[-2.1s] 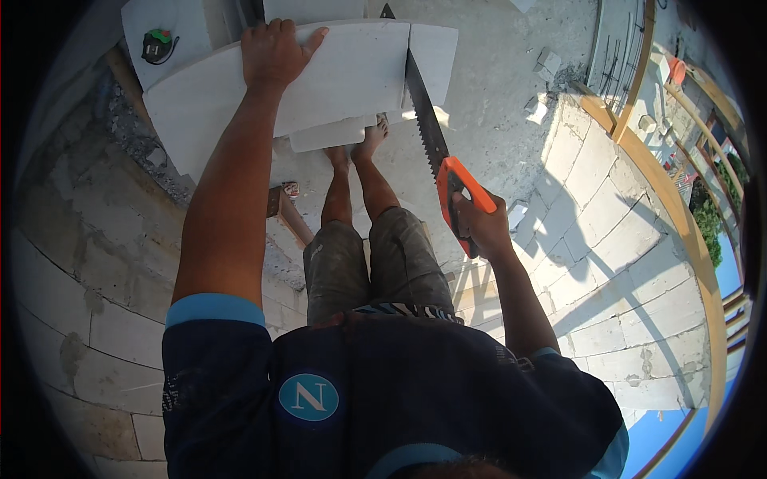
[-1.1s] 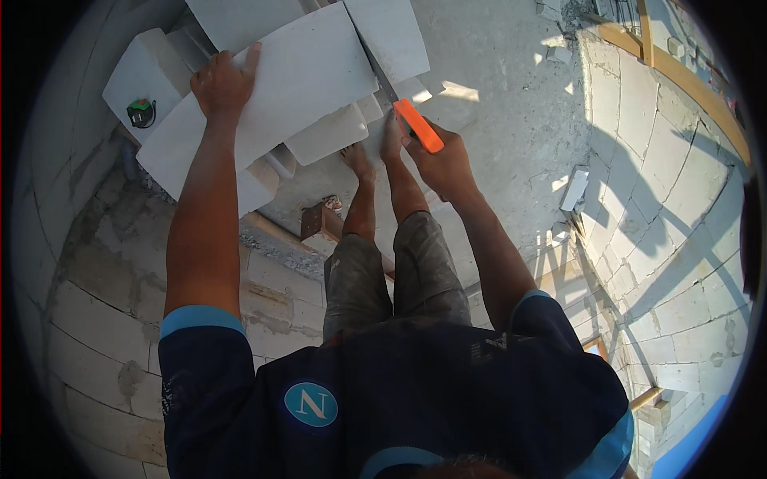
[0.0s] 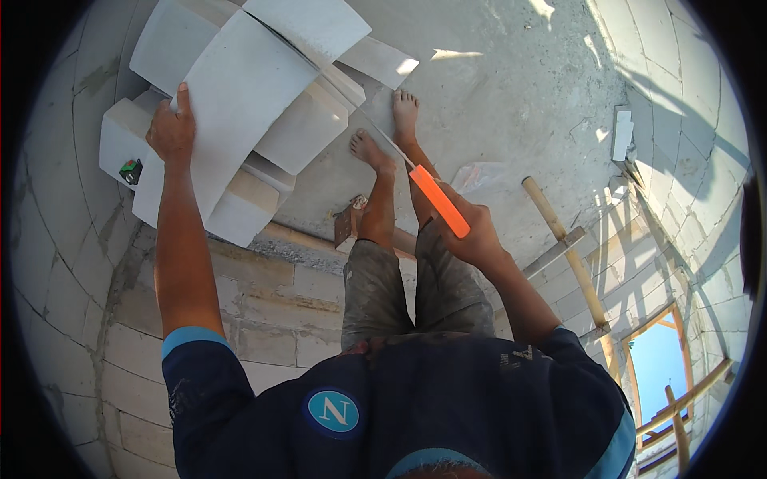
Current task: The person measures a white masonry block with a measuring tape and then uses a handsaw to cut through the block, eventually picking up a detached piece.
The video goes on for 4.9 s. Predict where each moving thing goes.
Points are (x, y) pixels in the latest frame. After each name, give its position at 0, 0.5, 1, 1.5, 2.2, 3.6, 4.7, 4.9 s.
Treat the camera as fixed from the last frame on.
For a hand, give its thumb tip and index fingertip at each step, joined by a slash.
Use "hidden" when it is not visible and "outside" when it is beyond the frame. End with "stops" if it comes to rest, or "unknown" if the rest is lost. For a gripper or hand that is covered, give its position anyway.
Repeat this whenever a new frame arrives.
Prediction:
handsaw with orange handle: (389, 141) (391, 139) (365, 114) (355, 98) (389, 131) (389, 133) (355, 99) (381, 126)
left hand: (185, 83)/(169, 102) (178, 84)/(159, 99) (174, 86)/(155, 99) (166, 89)/(148, 96) (167, 86)/(151, 95) (199, 38)/(172, 48) stops
right hand: (426, 195)/(420, 160) (428, 190)/(424, 157) (418, 178)/(412, 146) (404, 154)/(397, 128) (424, 175)/(421, 148) (427, 172)/(422, 145) (397, 152)/(385, 123) (421, 169)/(415, 143)

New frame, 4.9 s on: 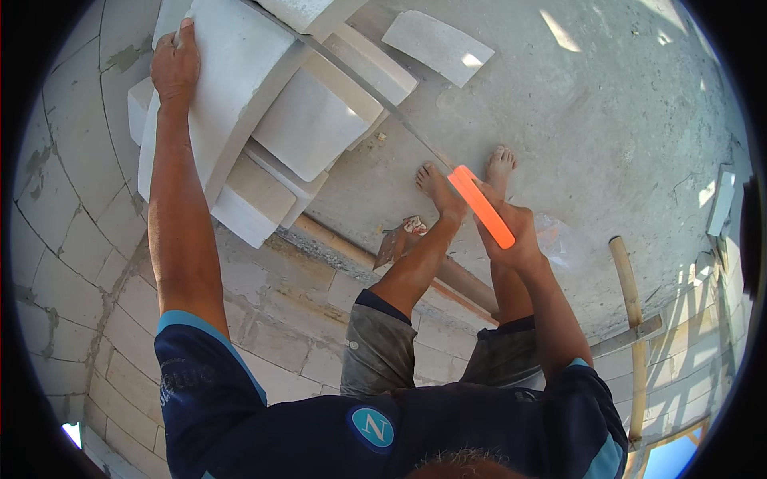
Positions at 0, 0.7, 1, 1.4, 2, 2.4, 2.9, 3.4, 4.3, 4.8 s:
handsaw with orange handle: (413, 132) (381, 96) (357, 69) (348, 66) (364, 84) (270, 46) (225, 50) (199, 41) (221, 17) (211, 33)
left hand: (188, 21)/(172, 34) (173, 31)/(167, 43) (178, 25)/(170, 36) (168, 31)/(160, 42) (185, 25)/(178, 36) (199, 36)/(193, 46) (206, 44)/(200, 64) (200, 50)/(198, 71) stops
right hand: (469, 206)/(462, 163) (452, 174)/(441, 134) (424, 141)/(408, 100) (426, 139)/(408, 98) (409, 192)/(413, 132) (299, 130)/(350, 112) (240, 81)/(297, 89) (156, 80)/(219, 87) (168, 39)/(252, 27) (158, 73)/(229, 52)

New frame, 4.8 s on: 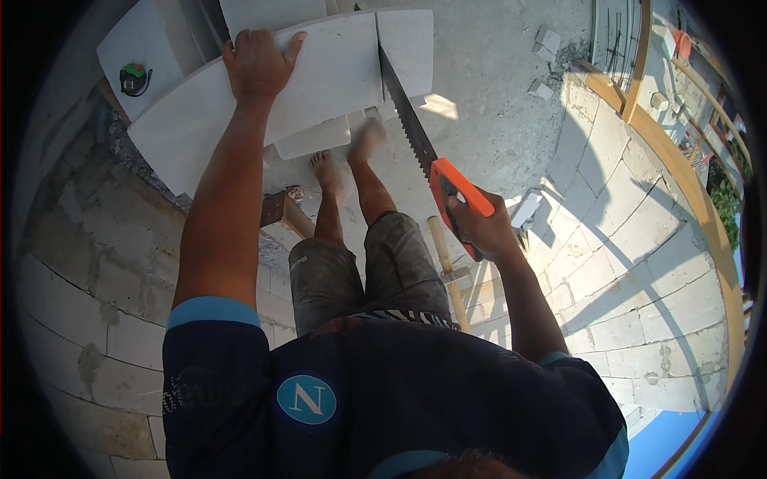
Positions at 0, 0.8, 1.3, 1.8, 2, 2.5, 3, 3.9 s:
handsaw with orange handle: (422, 145) (423, 151) (418, 141) (391, 95) (398, 113) (406, 148) (403, 159) (412, 186)
left hand: (301, 38)/(266, 42) (298, 39)/(264, 42) (300, 39)/(266, 45) (294, 36)/(267, 33) (308, 41)/(280, 38) (290, 59)/(263, 47) (299, 63)/(276, 45) (293, 56)/(268, 48)
right hand: (441, 182)/(441, 178) (446, 190)/(445, 188) (436, 173)/(436, 178) (399, 131)/(403, 138) (398, 150)/(400, 148) (413, 186)/(410, 182) (420, 201)/(416, 192) (424, 233)/(421, 216)

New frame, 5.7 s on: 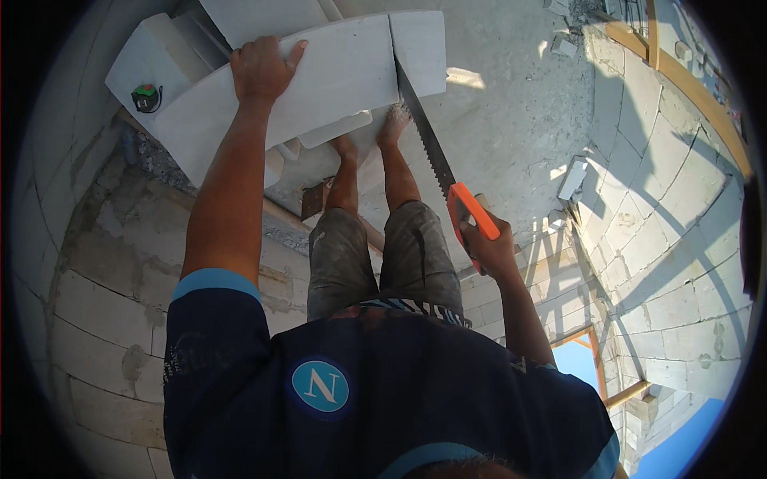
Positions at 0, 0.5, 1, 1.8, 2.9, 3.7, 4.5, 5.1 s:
handsaw with orange handle: (439, 163) (422, 127) (414, 105) (427, 127) (427, 152) (415, 122) (407, 121) (425, 180)
left hand: (302, 45)/(272, 47) (305, 42)/(275, 44) (304, 41)/(274, 42) (301, 40)/(272, 35) (298, 48)/(269, 50) outside (428, 11)/(413, 12) (417, 6)/(397, 5)
right hand: (447, 187)/(448, 184) (441, 177)/(441, 160) (427, 149)/(428, 139) (447, 167)/(446, 163) (449, 203)/(446, 193) (415, 172)/(421, 146) (416, 177)/(413, 151) (436, 228)/(442, 198)

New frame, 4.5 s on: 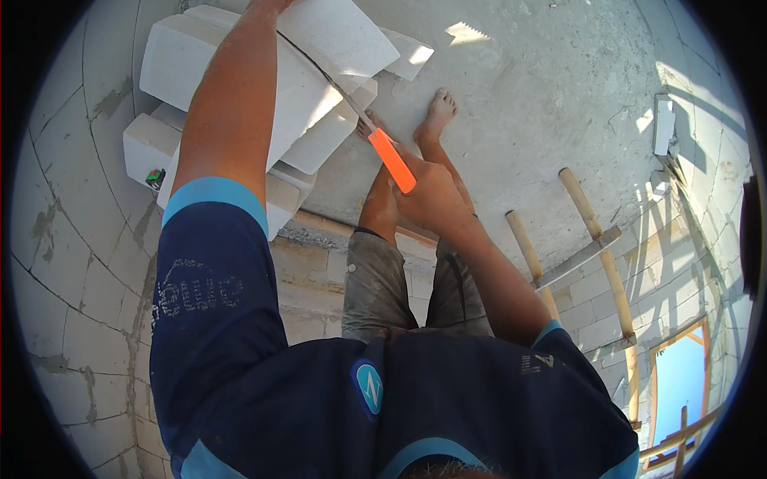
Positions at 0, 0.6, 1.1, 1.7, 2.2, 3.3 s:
handsaw with orange handle: (363, 117) (428, 179) (433, 158) (384, 122) (387, 149) (340, 113)
small white masonry block piece: (340, 38) (332, 40) (327, 32) (308, 34) (349, 50) (374, 42)
right hand: (400, 183)/(391, 149) (451, 243)/(445, 202) (436, 228)/(434, 190) (363, 184)/(364, 157) (411, 207)/(407, 179) (411, 158)/(407, 125)

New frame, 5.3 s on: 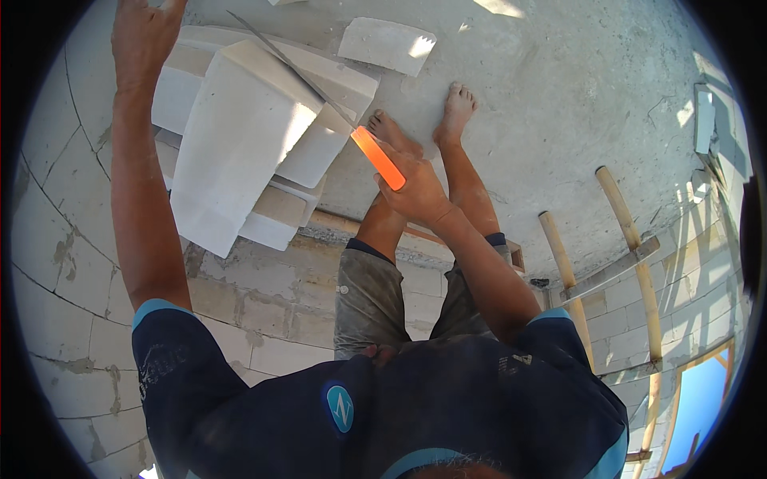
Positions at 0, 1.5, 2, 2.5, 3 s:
handsaw with orange handle: (339, 113) (371, 27) stops
long white masonry block: (237, 141) (280, 126) (310, 138) (305, 124) (313, 94)
left hand: (169, 5)/outside (199, 233)/(212, 222) (199, 238)/(217, 230) (173, 221)/(190, 220) (162, 211)/(190, 218)
right hand: (386, 182)/(380, 146) (330, 23)/(353, 24) (315, 63)/(322, 77) (343, 37)/(348, 50) (364, 24)/(355, 43)

